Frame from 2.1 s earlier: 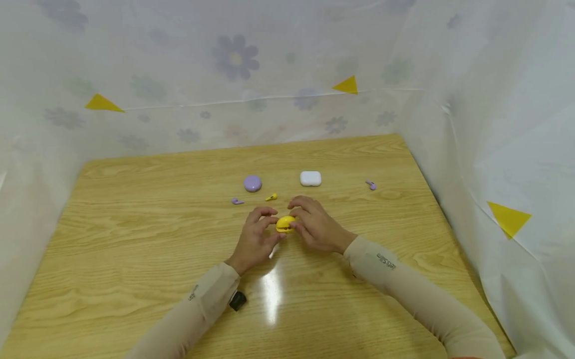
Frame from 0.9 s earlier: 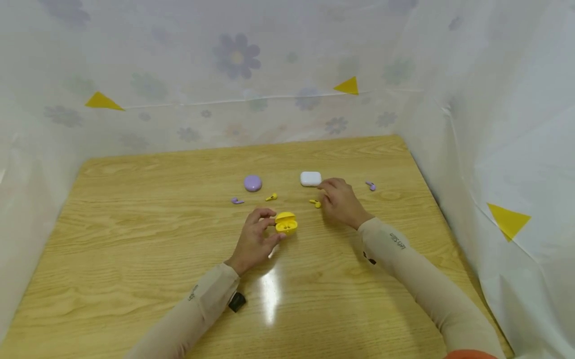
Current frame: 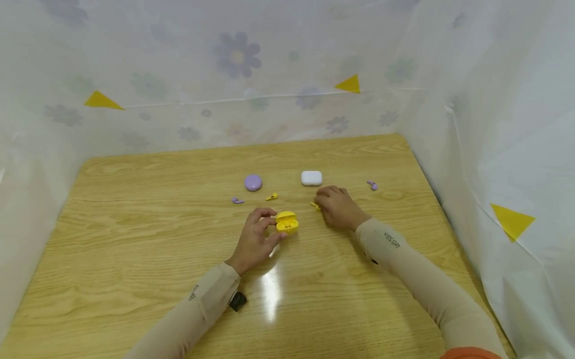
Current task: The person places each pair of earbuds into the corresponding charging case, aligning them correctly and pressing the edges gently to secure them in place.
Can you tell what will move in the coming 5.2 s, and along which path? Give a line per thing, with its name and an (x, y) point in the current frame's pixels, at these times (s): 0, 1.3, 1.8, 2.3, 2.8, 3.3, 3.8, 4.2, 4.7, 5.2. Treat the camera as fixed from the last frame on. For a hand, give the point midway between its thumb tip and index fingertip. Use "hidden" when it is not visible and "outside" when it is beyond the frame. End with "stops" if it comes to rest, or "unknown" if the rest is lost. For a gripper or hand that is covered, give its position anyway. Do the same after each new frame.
yellow earbud: (315, 205) (314, 213) (311, 209) (303, 211) (299, 212) (315, 207) (317, 210) hidden hidden hidden
right hand: (320, 203) (318, 214) (315, 207) (306, 210) (301, 214) (319, 209) (321, 211) (303, 214) (294, 222) (297, 214)

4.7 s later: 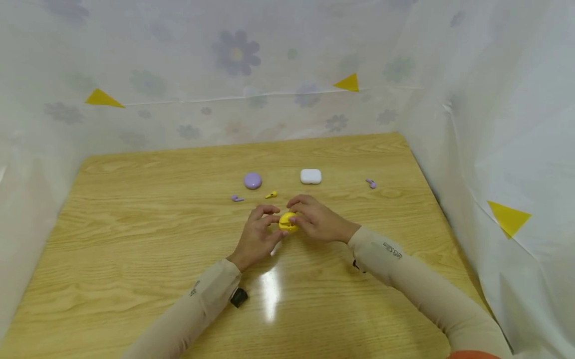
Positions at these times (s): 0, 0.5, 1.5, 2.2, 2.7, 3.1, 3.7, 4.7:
yellow earbud: hidden hidden (317, 209) (305, 204) (298, 211) (293, 216) (292, 216) hidden
right hand: (293, 219) (296, 212) (319, 209) (309, 204) (303, 211) (298, 215) (296, 217) (295, 190)

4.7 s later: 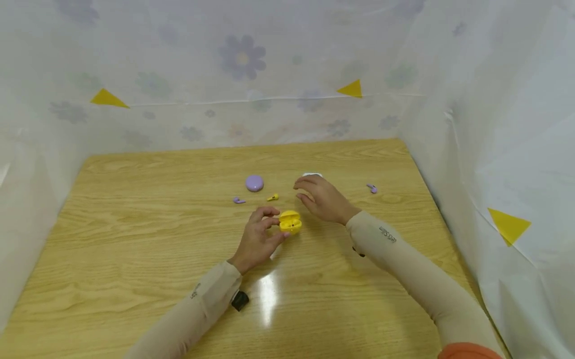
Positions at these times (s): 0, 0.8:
right hand: (298, 193) (272, 197)

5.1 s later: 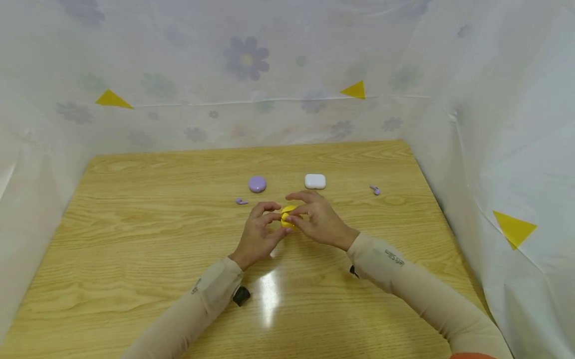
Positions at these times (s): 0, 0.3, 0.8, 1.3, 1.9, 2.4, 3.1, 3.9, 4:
yellow charging case: (288, 216) (288, 216) (287, 217) (288, 217) (290, 217) (290, 217) (292, 204) (290, 193) (291, 192)
left hand: (291, 225) (291, 226) (290, 226) (291, 226) (290, 227) (289, 225) (271, 215) (241, 195) (248, 191)
right hand: (290, 220) (290, 218) (287, 219) (292, 219) (290, 215) (292, 217) (296, 206) (295, 191) (296, 193)

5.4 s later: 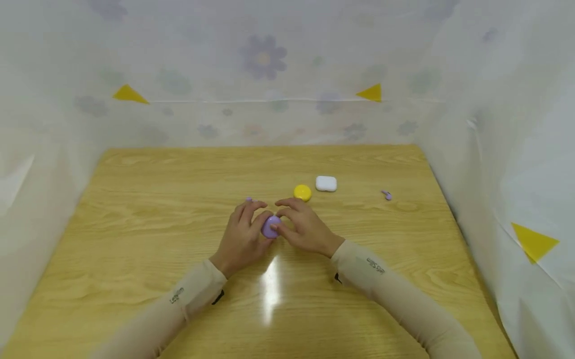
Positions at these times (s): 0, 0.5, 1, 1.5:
left hand: (275, 225) (273, 230) (269, 232) (266, 235)
right hand: (279, 223) (281, 225) (274, 221) (260, 195)

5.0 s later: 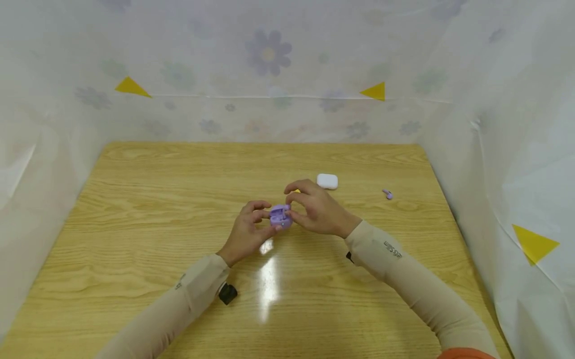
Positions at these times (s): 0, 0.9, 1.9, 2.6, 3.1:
right hand: (290, 210) (281, 218) (278, 220) (279, 220) (331, 172)

